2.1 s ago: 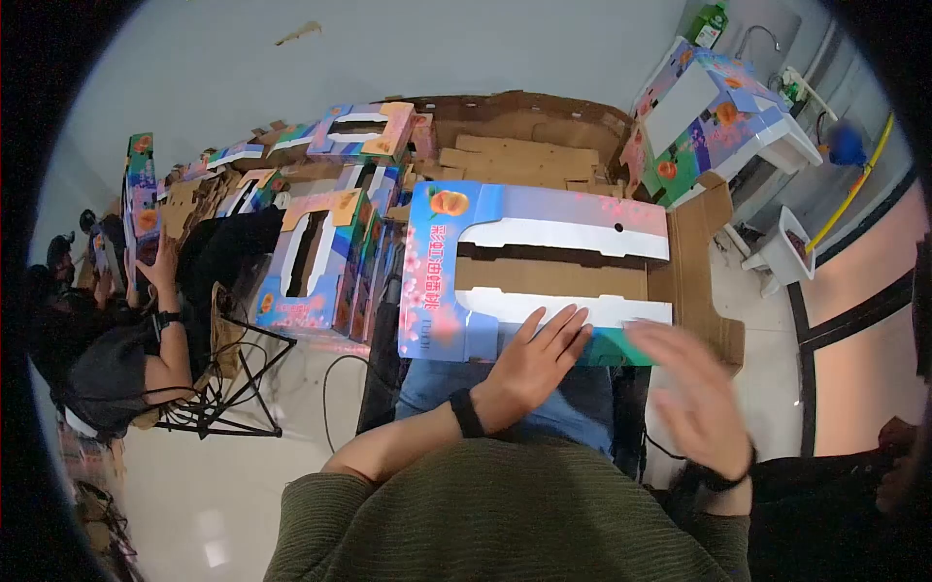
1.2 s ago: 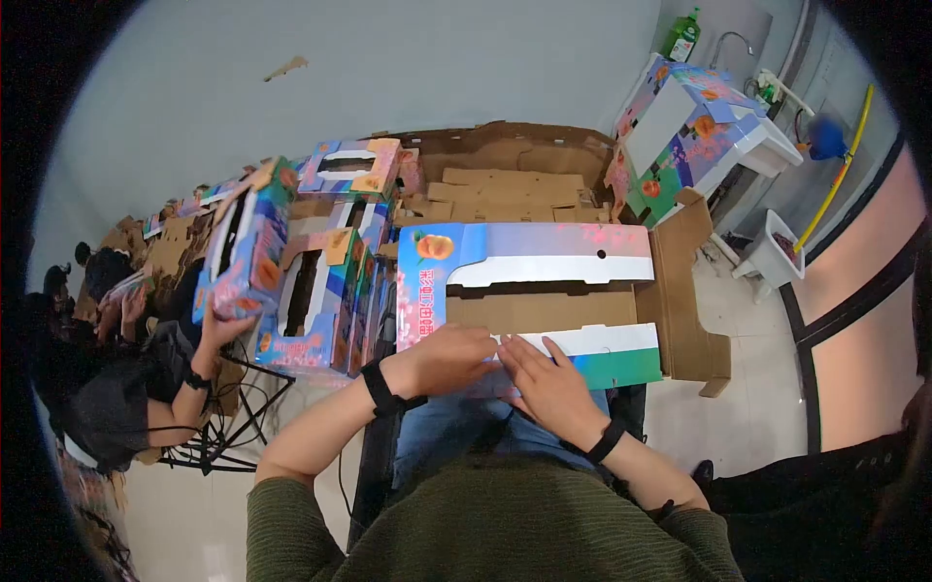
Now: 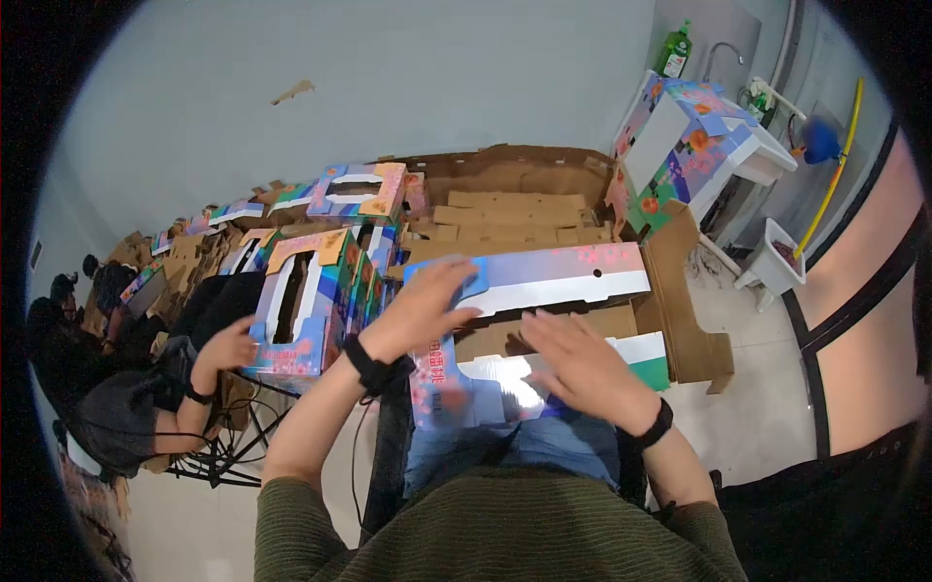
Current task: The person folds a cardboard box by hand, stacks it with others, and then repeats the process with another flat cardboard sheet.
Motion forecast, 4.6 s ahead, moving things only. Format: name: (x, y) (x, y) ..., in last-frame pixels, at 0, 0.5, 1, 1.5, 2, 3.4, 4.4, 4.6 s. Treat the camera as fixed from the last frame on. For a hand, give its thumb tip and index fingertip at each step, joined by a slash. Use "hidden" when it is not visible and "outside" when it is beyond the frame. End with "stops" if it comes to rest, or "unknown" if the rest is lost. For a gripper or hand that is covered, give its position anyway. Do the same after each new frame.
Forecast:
colorful peach-print cardboard box: (539, 332) (540, 332) (544, 333) (551, 349) (553, 351) (556, 351) (565, 352) (567, 356)
left hand: (476, 316)/(478, 270) (477, 301)/(469, 261) (477, 303)/(469, 262) (497, 311)/(493, 271) (493, 313)/(492, 269) (483, 250)/(465, 260) (435, 337)/(404, 269) (402, 361)/(399, 334)
right hand: (534, 378)/(530, 328) (522, 337)/(516, 295) (530, 334)/(518, 295) (517, 320)/(527, 259) (512, 326)/(536, 276) (514, 326)/(535, 276) (639, 350)/(658, 295) (705, 367)/(712, 338)

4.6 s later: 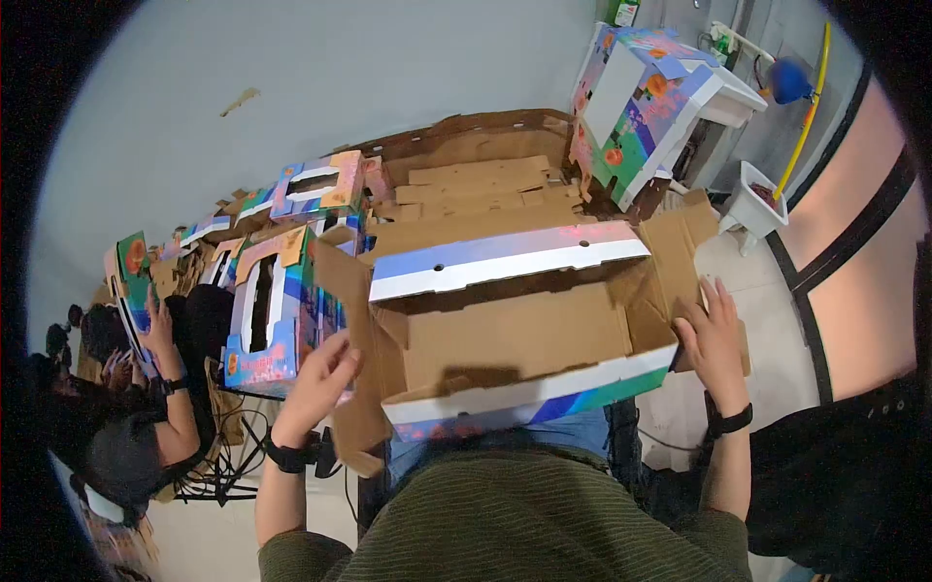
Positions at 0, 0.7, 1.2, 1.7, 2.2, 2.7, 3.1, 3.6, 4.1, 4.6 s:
colorful peach-print cardboard box: (517, 332) (497, 330) (495, 315) (484, 322) (489, 326) (490, 303) (493, 305) (485, 309) (471, 283) (462, 161)
left hand: (358, 356)/(354, 328) (315, 389)/(311, 386) (307, 355)/(302, 348) (311, 374)/(304, 360) (336, 320)/(345, 274) (352, 257)/(353, 212) (381, 258)/(364, 216) (383, 466)/(407, 428) (297, 377)/(321, 345) (310, 136)/(321, 105)
right hand: (681, 324)/(686, 292) (668, 340)/(688, 297) (653, 334)/(670, 296) (655, 321)/(655, 308) (725, 269)/(719, 241) (613, 236)/(608, 196) (590, 252)/(592, 220) (631, 454)/(600, 407) (700, 358)/(668, 335) (623, 91)/(596, 70)

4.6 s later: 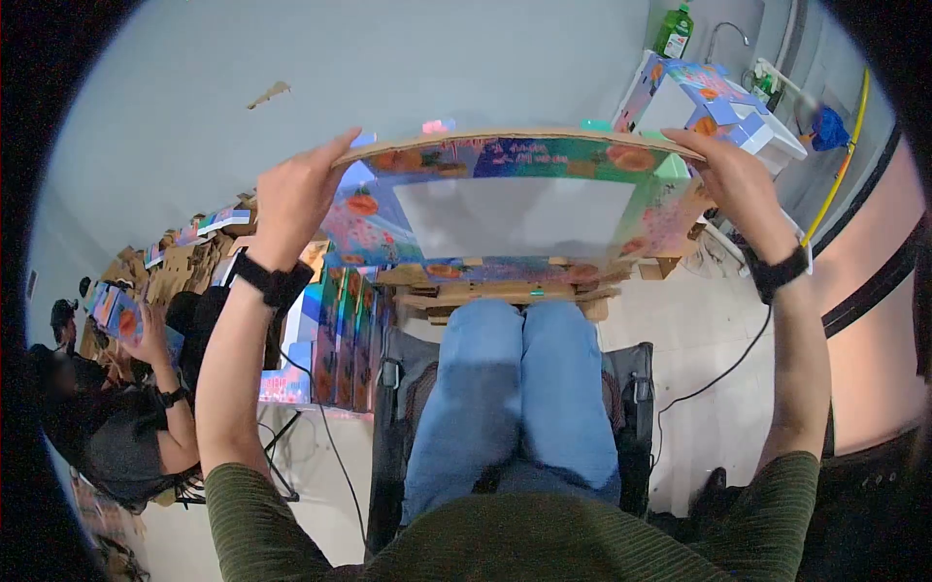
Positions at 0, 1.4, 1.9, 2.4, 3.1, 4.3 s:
colorful peach-print cardboard box: (513, 215) (504, 247) stops
colorful peach-print cardboard box: (296, 327) (296, 327) (296, 327) (296, 327) (286, 322) (529, 406)
left hand: (340, 164)/(354, 128) (446, 309)/(445, 310) (388, 241)/(386, 236) (286, 370)/(256, 381) (272, 371)/(285, 369) (382, 404)/(359, 362)
right hand: (698, 159)/(673, 131) (578, 310)/(573, 297) (584, 269)/(582, 261) (698, 275)/(692, 253) (685, 356)/(678, 335) (675, 363)/(678, 327)

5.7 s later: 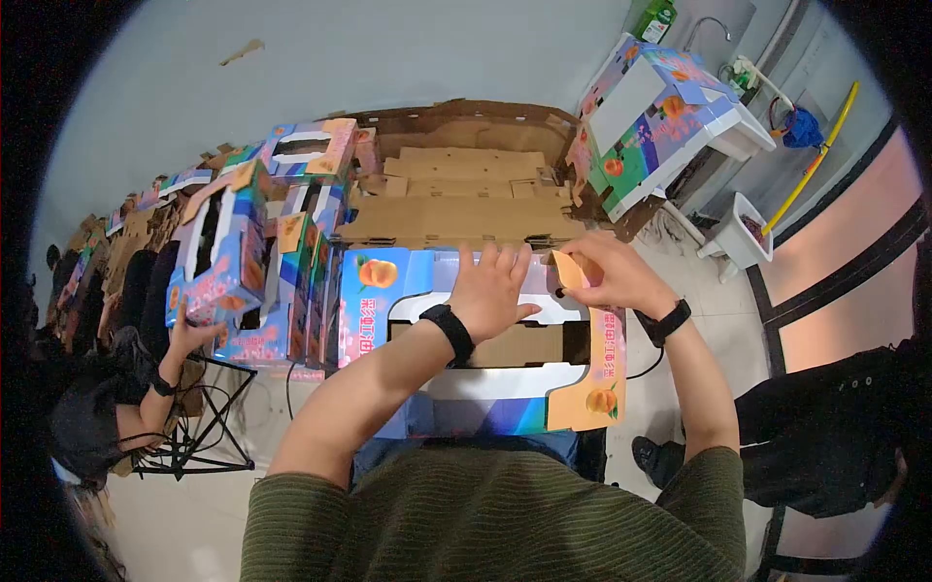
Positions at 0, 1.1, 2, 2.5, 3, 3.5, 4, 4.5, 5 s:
colorful peach-print cardboard box: (485, 342) (486, 337) (487, 338) (502, 300) (500, 293) (499, 291) (504, 284) stops
left hand: (533, 307)/(521, 244) (524, 294)/(514, 230) (508, 432)/(525, 375) (512, 392)/(536, 330) (496, 401)/(507, 333) (450, 398)/(451, 339) (454, 380)/(464, 350) (464, 395)/(464, 372) (482, 411)/(485, 396)
right hand: (572, 295)/(569, 251) (555, 277)/(554, 221) (574, 436)/(590, 417) (702, 345)/(708, 346) (507, 397)/(517, 338) (478, 389)/(473, 327) (485, 371)/(473, 324) (490, 400)/(480, 338) (482, 379)/(471, 327)

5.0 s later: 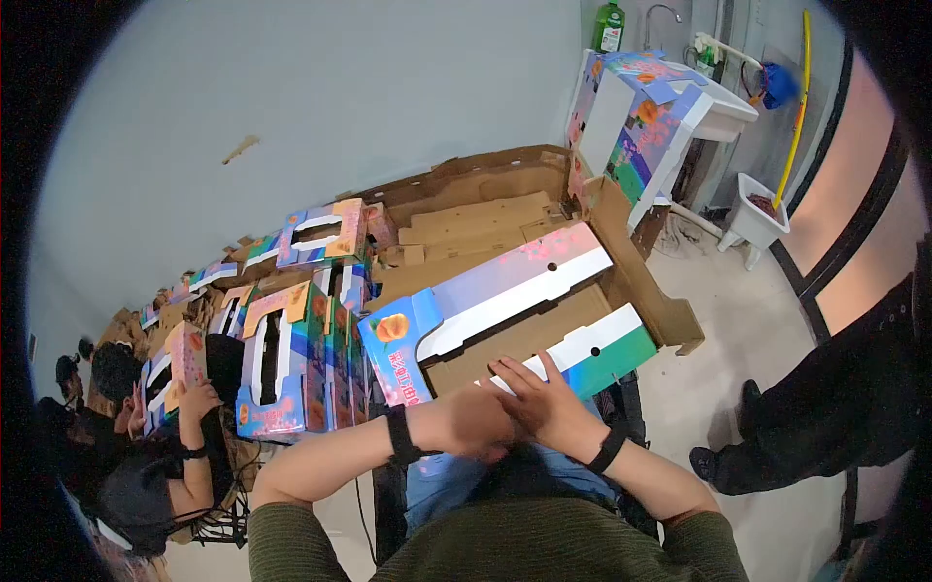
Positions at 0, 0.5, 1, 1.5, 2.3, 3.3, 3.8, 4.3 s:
colorful peach-print cardboard box: (513, 335) (501, 337) (505, 347) (491, 361) (478, 372) (469, 379) (489, 347) (495, 357)
left hand: (506, 455)/(508, 440) (439, 344)/(432, 298) (431, 331)/(417, 286) (344, 331)/(324, 298) (284, 369)/(286, 379) (327, 393)/(337, 362) (344, 333)/(340, 298) (364, 327)/(359, 291)
right hand: (508, 425)/(487, 380) (513, 447)/(485, 386) (480, 348)/(463, 295) (532, 339)/(519, 291) (666, 342)/(669, 302) (632, 310)/(620, 278) (609, 260)/(602, 231) (613, 262)/(619, 230)

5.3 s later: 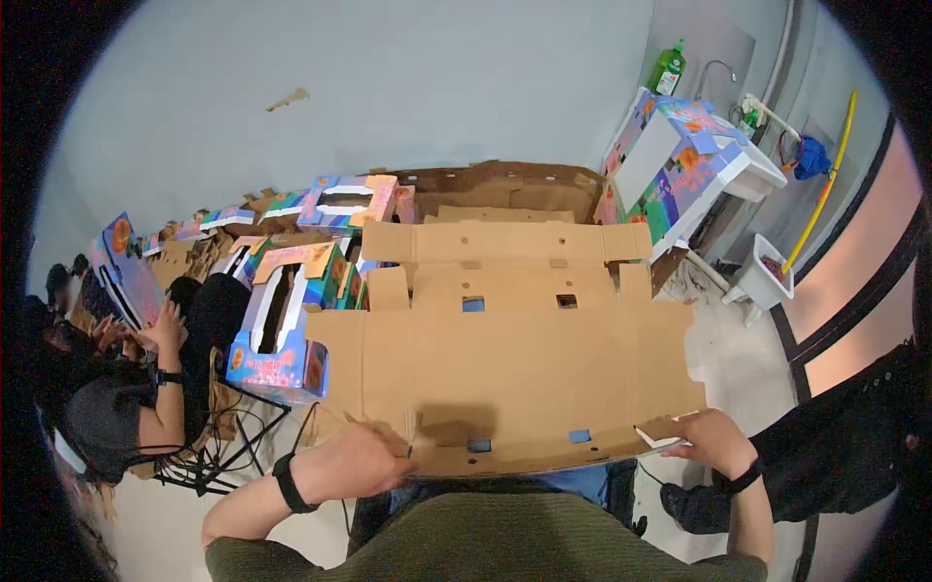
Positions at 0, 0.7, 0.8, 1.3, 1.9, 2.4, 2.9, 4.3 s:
colorful peach-print cardboard box: (510, 356) (534, 243) (529, 230) (519, 177) (506, 250) (506, 254) (494, 261) (494, 261)
colorful peach-print cardboard box: (282, 320) (282, 320) (282, 320) (282, 320) (282, 320) (282, 320) (282, 320) (319, 274)
left hand: (389, 476)/(405, 464) (334, 213)/(361, 182) (352, 184)/(376, 159) (391, 167)/(416, 147) (418, 278)/(425, 271) (433, 288)/(442, 281) (262, 248)/(235, 241) (272, 365)/(286, 354)
right hand: (668, 454)/(669, 430) (716, 232)/(701, 209) (692, 199)/(677, 178) (637, 183)/(623, 164) (570, 305)/(557, 294) (573, 308)/(566, 300) (583, 288)/(576, 280) (610, 355)/(604, 330)

